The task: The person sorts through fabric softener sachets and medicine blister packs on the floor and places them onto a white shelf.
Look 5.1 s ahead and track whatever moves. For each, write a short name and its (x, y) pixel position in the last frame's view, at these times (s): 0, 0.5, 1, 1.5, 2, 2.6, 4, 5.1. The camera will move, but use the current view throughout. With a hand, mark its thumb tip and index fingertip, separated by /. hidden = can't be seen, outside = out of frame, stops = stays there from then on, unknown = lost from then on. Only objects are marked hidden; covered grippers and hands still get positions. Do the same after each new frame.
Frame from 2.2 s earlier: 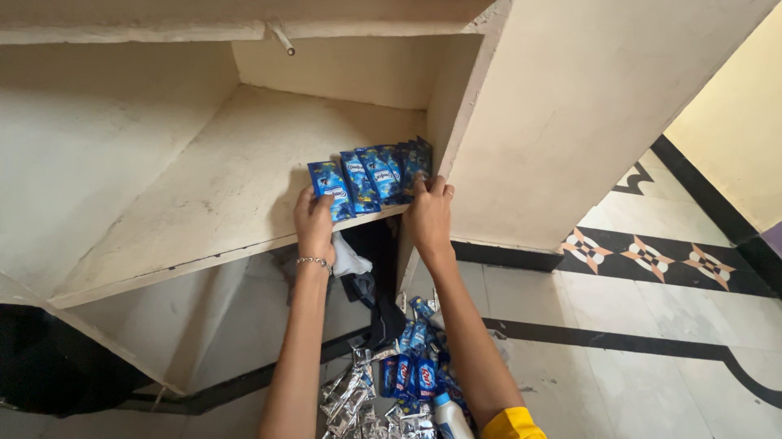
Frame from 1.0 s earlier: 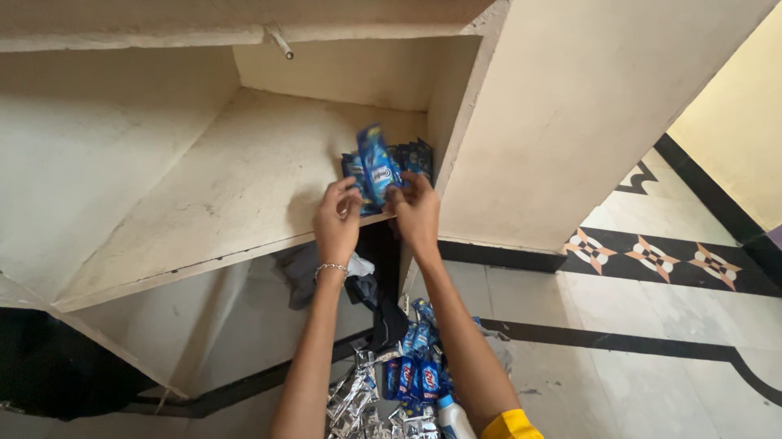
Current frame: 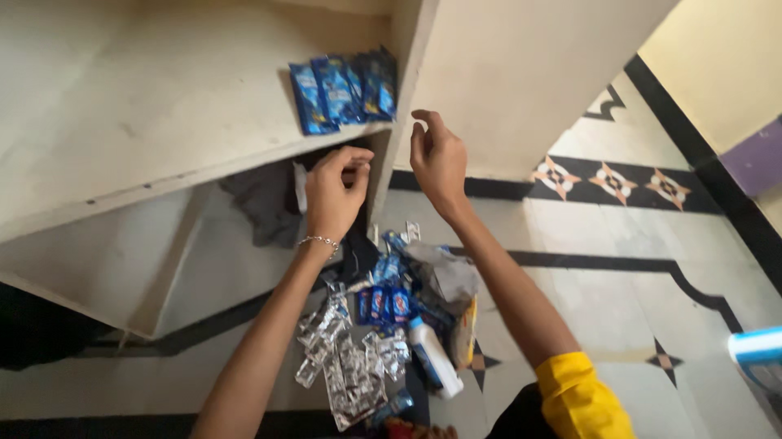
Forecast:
blue Comfort sachet: hidden (395, 253) (395, 253) (393, 250) (390, 250) (389, 264) (317, 97) (227, 123)
bunch of silver-backed blue sachets: (324, 332) (324, 332) (324, 332) (333, 313) (333, 315) (351, 290) (264, 93) (177, 110)
silver-backed blue sachet: hidden hidden hidden hidden hidden hidden (324, 168) (243, 172)
left hand: (365, 165)/(367, 155) (378, 275)/(379, 272) (324, 304)/(326, 304) (328, 319)/(321, 304) (329, 331)/(309, 307) (365, 289)/(359, 293) (284, 114)/(291, 107) (187, 119)/(195, 116)
right hand: (417, 128)/(415, 116) (416, 278)/(419, 276) (380, 279)/(388, 255) (365, 283)/(368, 265) (375, 265)/(381, 263) (373, 271)/(378, 266) (332, 154)/(315, 117) (286, 159)/(278, 150)

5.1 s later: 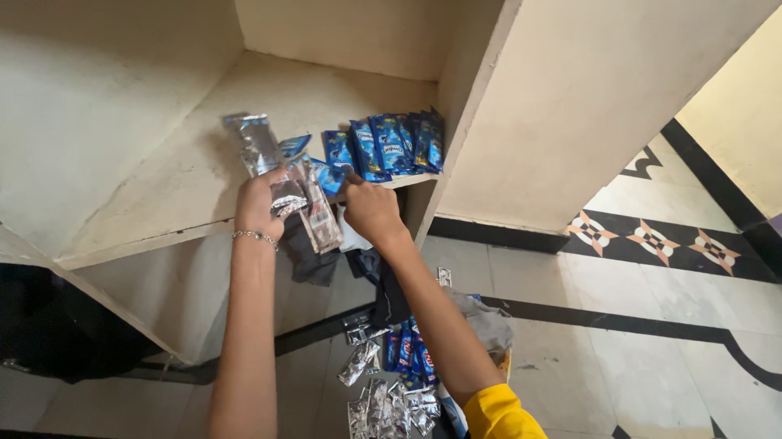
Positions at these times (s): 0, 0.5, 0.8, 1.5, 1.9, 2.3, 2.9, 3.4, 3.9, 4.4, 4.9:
blue Comfort sachet: (324, 174) (334, 168) (332, 163) (323, 155) (315, 161) (315, 161) (315, 161) (315, 161) (315, 161) hidden hidden
blue Comfort sachet: (293, 148) (304, 131) (304, 131) (304, 131) (304, 131) (304, 131) (322, 167) (398, 136) (336, 160) (324, 166) (324, 160)
bunch of silver-backed blue sachets: (269, 162) (274, 148) (267, 140) (282, 149) (298, 148) (255, 156) (292, 155) (268, 151) (276, 166) (283, 164) (276, 153)
silver-backed blue sachet: (318, 213) (317, 208) (316, 202) (321, 212) (325, 219) (344, 134) (361, 151) stops
left hand: (282, 170)/(287, 168) (293, 163)/(297, 154) (290, 160)/(288, 147) (300, 169)/(304, 161) (312, 173)/(313, 165) (281, 169)/(281, 162) (309, 176)/(313, 169) (290, 170)/(288, 163) (296, 177)/(296, 171) (299, 171)/(299, 163) (284, 155)/(275, 142)
right hand: (355, 205)/(347, 197) (350, 147)/(348, 178) (353, 164)/(349, 171) (349, 168)/(341, 179) (333, 185)/(342, 188) (361, 157)/(357, 152) (330, 172)/(326, 186) (396, 147)/(399, 132) (345, 177)/(349, 151) (342, 173)/(350, 161) (314, 192)/(310, 179)

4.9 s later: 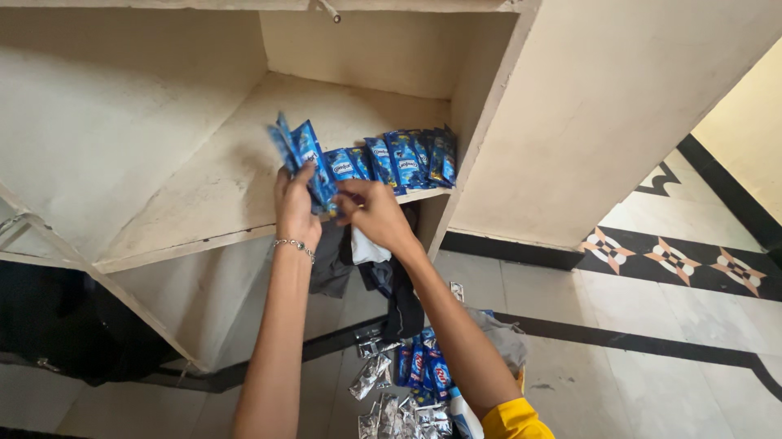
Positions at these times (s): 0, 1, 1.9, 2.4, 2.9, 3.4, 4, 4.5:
bunch of silver-backed blue sachets: (303, 161) (288, 155) (280, 163) (267, 161) (287, 178) (311, 181) stops
left hand: (310, 164)/(302, 150) (303, 169)/(295, 160) (301, 159)/(297, 158) (282, 167)/(284, 172) (302, 178)/(283, 171) (278, 183)/(274, 168) (350, 188)/(354, 168) (430, 307)/(433, 304)
right hand: (339, 199)/(336, 186) (350, 183)/(346, 185) (346, 188)/(337, 171) (342, 205)/(336, 194) (340, 219)/(326, 193) (332, 215)/(329, 193) (389, 242)/(376, 215) (471, 312)/(467, 303)

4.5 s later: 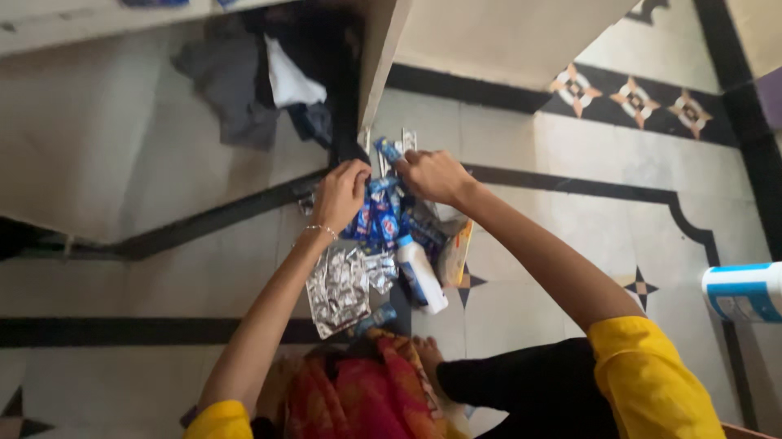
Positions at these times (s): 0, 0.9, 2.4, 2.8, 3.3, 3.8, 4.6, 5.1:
bunch of Comfort sachets: (340, 299) (359, 272) (391, 86) (383, 47) (399, 7) outside outside outside
blue Comfort sachet: hidden hidden (433, 121) (439, 76) (439, 70) (445, 15) (339, 26) (332, 2)
left hand: (359, 177)/(363, 173) (349, 251)/(318, 270) (381, 98)/(383, 56) (371, 46)/(380, 33) outside outside outside outside
right hand: (410, 181)/(406, 170) (364, 261)/(385, 263) (408, 65)/(397, 43) (391, 12)/outside outside outside (387, 33)/outside (352, 46)/(362, 57)

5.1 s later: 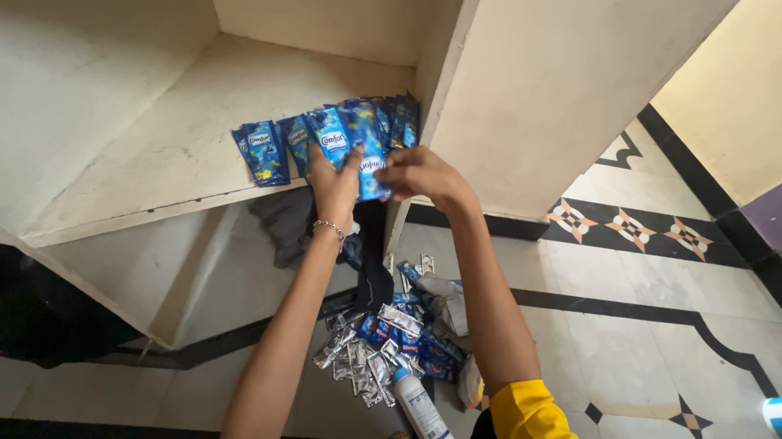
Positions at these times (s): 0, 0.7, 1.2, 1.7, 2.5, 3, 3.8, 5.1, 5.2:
bunch of Comfort sachets: (331, 146) (248, 146) (303, 154) (299, 143) (284, 128) (257, 139) (302, 142) hidden hidden
blue Comfort sachet: (368, 152) (389, 113) (374, 124) hidden hidden hidden hidden hidden hidden
blue Comfort sachet: hidden (258, 123) (322, 140) (352, 134) (342, 104) (362, 128) (359, 125) hidden hidden
left hand: (360, 148)/(338, 139) (268, 145)/(249, 134) (315, 153)/(311, 141) (306, 144)/(314, 138) (290, 129)/(297, 108) (264, 136)/(268, 118) (301, 143)/(301, 141) (387, 230)/(384, 226) (385, 261)/(382, 260)
right hand: (378, 173)/(384, 179) (400, 127)/(397, 117) (377, 138)/(381, 143) (378, 121)/(371, 121) (369, 134)/(365, 131) (386, 126)/(373, 107) (332, 152)/(332, 171) (389, 220)/(390, 219) (397, 246)/(398, 247)

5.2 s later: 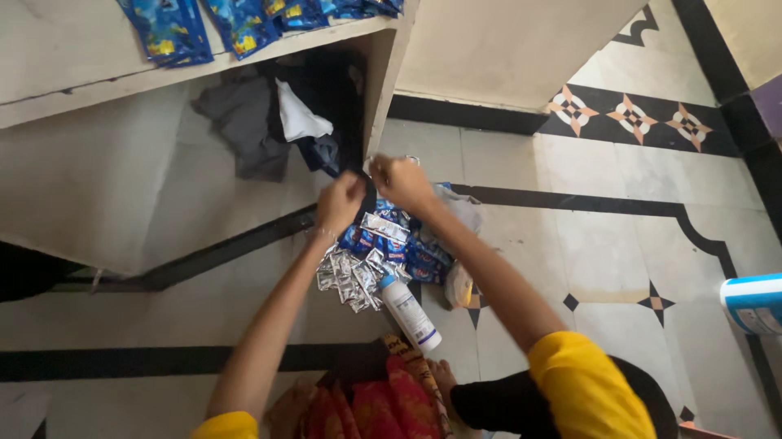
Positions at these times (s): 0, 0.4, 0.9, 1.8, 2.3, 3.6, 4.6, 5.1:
bunch of silver sachets: (336, 268) (336, 268) (336, 251) (344, 258) (346, 235) (298, 107) (145, 51) (224, 75)
blue Comfort sachet: hidden hidden hidden hidden (379, 243) (356, 72) outside (327, 17)
left hand: (360, 188)/(357, 186) (315, 264)/(308, 261) (347, 269)/(316, 250) (349, 253)/(332, 264) (355, 231)/(355, 256) (308, 88)/(317, 68) (166, 26)/outside (250, 48)/(258, 36)
right hand: (373, 171)/(374, 171) (387, 255)/(384, 227) (395, 253)/(392, 228) (376, 246)/(377, 244) (375, 243)/(381, 241) (391, 77)/(356, 66) (334, 34)/(323, 38) (342, 27)/(337, 38)

